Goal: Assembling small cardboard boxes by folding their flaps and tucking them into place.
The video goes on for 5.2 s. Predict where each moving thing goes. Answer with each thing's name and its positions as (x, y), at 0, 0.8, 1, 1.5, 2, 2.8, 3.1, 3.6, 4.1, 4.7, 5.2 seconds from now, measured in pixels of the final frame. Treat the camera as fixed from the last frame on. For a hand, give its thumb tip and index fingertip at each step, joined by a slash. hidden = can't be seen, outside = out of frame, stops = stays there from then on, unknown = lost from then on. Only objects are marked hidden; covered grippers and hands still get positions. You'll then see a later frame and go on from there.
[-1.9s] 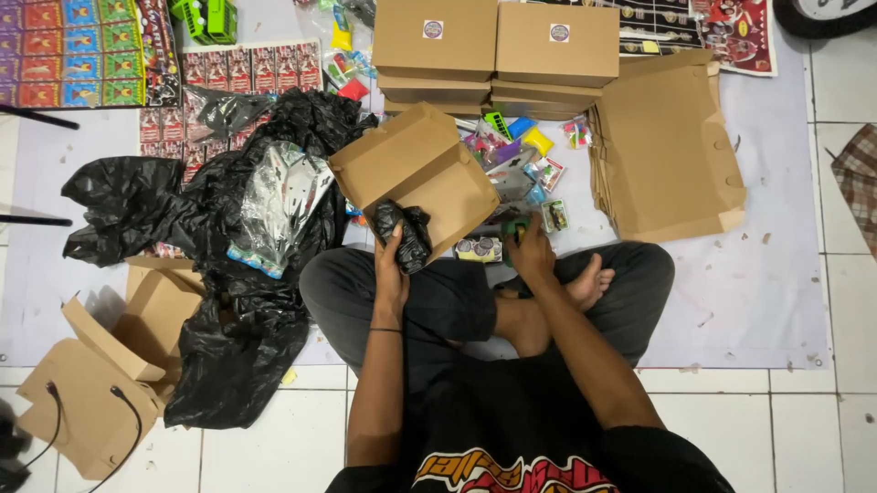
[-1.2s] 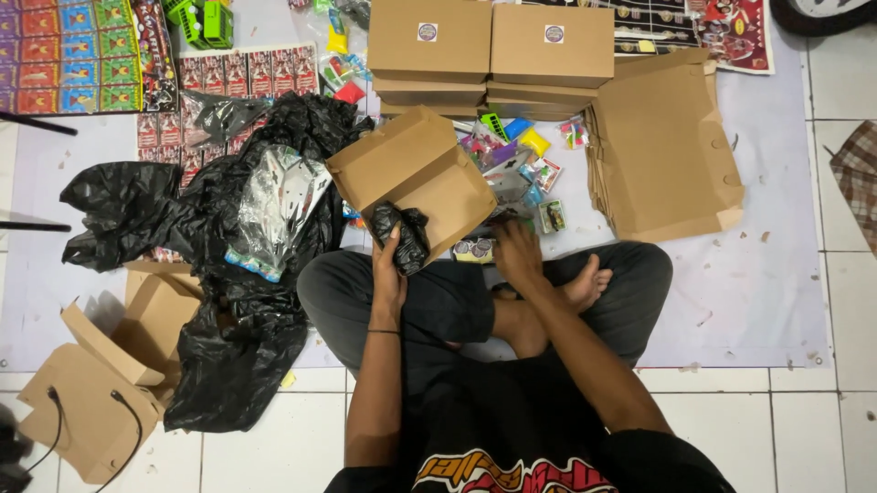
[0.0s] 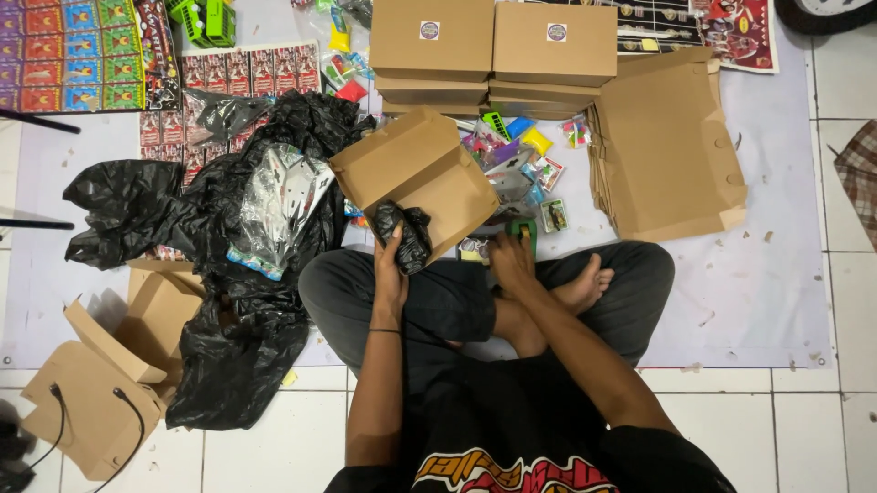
brown cardboard box with folding lid: (415, 185) (452, 197) (465, 208) (467, 210) (467, 209) (496, 224) (493, 236) (485, 234) (488, 227) (492, 225) (497, 224)
small bundle wrapped in black plastic: (403, 236) (425, 242) (443, 250) (442, 251) (441, 250) (456, 256) (451, 257) hidden hidden hidden hidden
small white sticker with round logo: (506, 234) (532, 211) (502, 231) (492, 243) (490, 245) (504, 268) (499, 258) hidden hidden hidden hidden
left hand: (399, 230)/(385, 213) (424, 240)/(410, 220) (443, 247)/(426, 225) (441, 248)/(422, 226) (440, 248)/(421, 226) (458, 253)/(448, 227) (425, 224)/(392, 241) (396, 232)/(435, 223) (421, 240)/(426, 217) (432, 238)/(429, 238) (449, 250)/(448, 245)
right hand: (491, 250)/(494, 250) (542, 211)/(541, 201) (511, 232)/(508, 208) (502, 244)/(488, 232) (509, 228)/(499, 214) (561, 191)/(558, 192) (558, 229)/(550, 198) (555, 236)/(542, 206) (556, 220)/(552, 204) (540, 233)/(543, 233) (543, 233)/(550, 229)

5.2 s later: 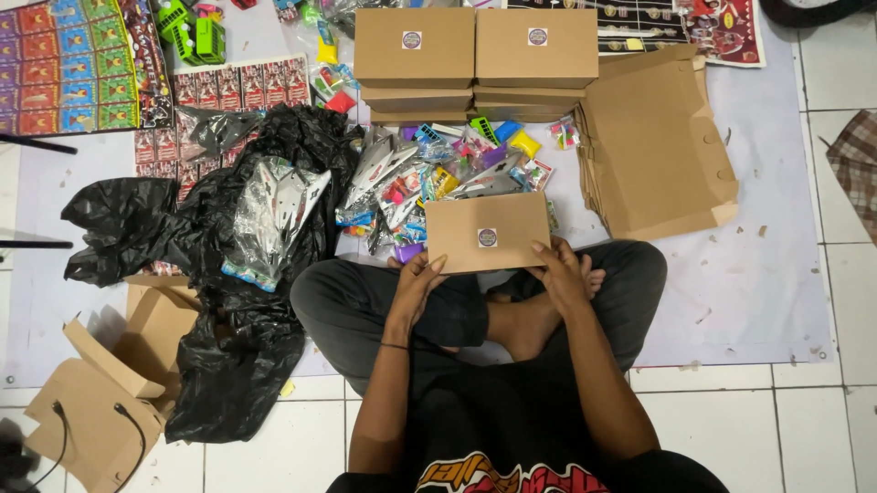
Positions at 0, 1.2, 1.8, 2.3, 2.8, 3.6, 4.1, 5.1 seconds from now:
left hand: (441, 261)/(440, 256) (442, 257)/(441, 260) (446, 265)/(441, 256) (448, 263)/(440, 248) (446, 259)/(436, 243) (445, 258)/(438, 245) (444, 258)/(437, 244) (441, 257)/(428, 241)
right hand: (533, 241)/(540, 236) (538, 242)/(546, 243) (542, 246)/(552, 246) (544, 245)/(550, 243) (545, 243)/(551, 242) (549, 242)/(554, 248) (544, 246)/(554, 258) (541, 247)/(548, 243)

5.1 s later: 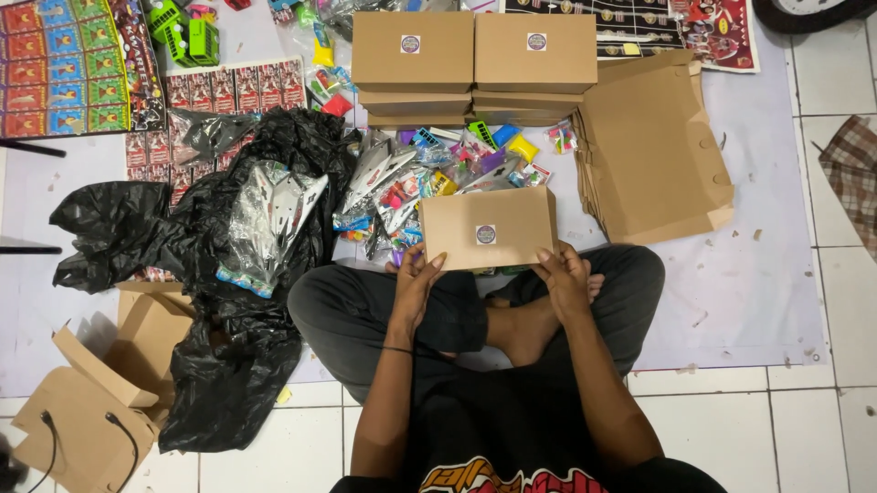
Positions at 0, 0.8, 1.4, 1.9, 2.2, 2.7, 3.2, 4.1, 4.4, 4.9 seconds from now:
brown cardboard box with folding lid: (486, 229) (485, 230) (475, 238) (474, 243) (474, 246) (472, 245) stops
left hand: (440, 260)/(427, 244) (439, 259)/(420, 239) (439, 251)/(401, 227) (452, 266)/(421, 234) (454, 277)/(419, 242) (453, 275)/(416, 243) stops
right hand: (540, 250)/(547, 246) (540, 254)/(553, 260) (529, 252)/(551, 229) (518, 272)/(535, 230) (517, 271)/(537, 224) (513, 274)/(526, 235) (512, 271)/(537, 242) (534, 257)/(533, 252) (528, 254)/(530, 251) (531, 250)/(524, 247)

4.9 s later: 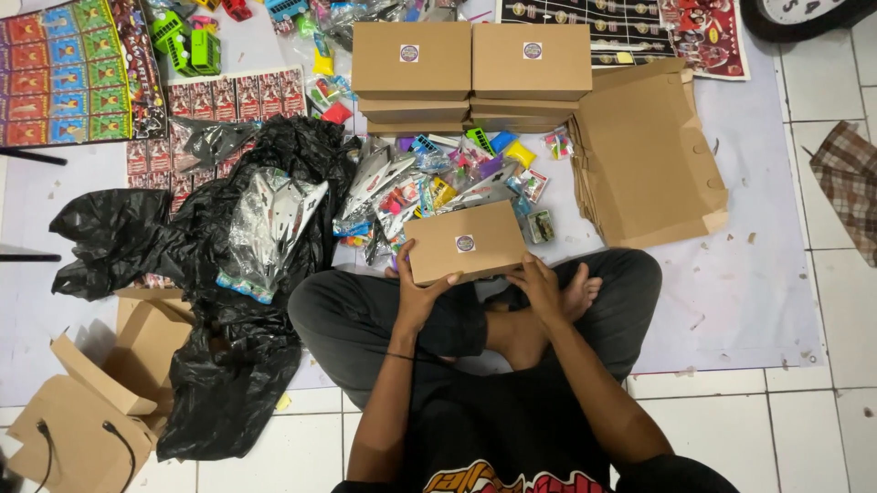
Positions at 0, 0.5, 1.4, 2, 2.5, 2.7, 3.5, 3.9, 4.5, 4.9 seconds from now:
left hand: (451, 279)/(406, 242) (441, 269)/(394, 242) (444, 264)/(403, 238) stops

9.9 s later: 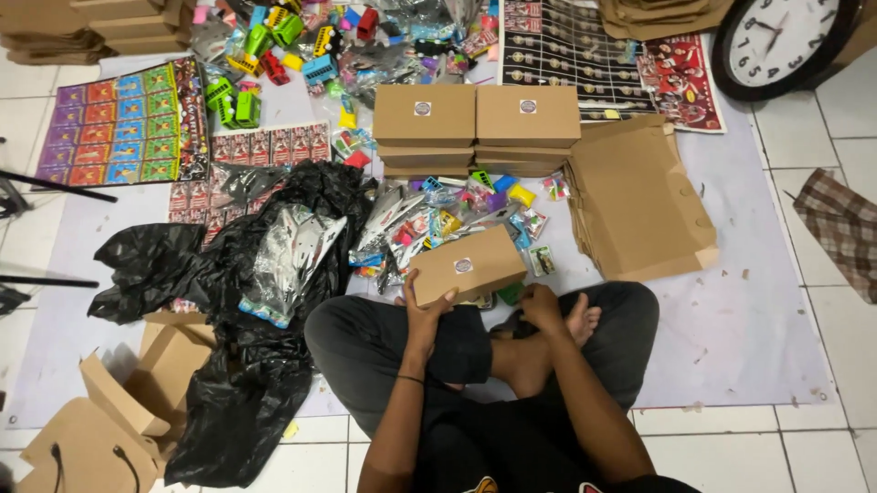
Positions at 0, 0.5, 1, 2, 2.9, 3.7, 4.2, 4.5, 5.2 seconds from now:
brown cardboard box with folding lid: (467, 266) (465, 226) (468, 233) (472, 237) (479, 238) (479, 239) (483, 240) (483, 244) (492, 250)
left hand: (453, 290)/(416, 269) (443, 259)/(411, 248) (458, 263)/(409, 246) (471, 271)/(418, 246) (474, 278)/(421, 253) (470, 281)/(418, 258) (472, 278)/(423, 257) (469, 278)/(424, 258) (476, 284)/(434, 260)
right hand: (520, 297)/(521, 297) (494, 271)/(492, 272) (494, 280)/(491, 273) (492, 271)/(513, 242) (499, 272)/(530, 244) (500, 271)/(537, 251) (496, 269)/(513, 256) (491, 275)/(504, 262) (494, 280)/(496, 286)

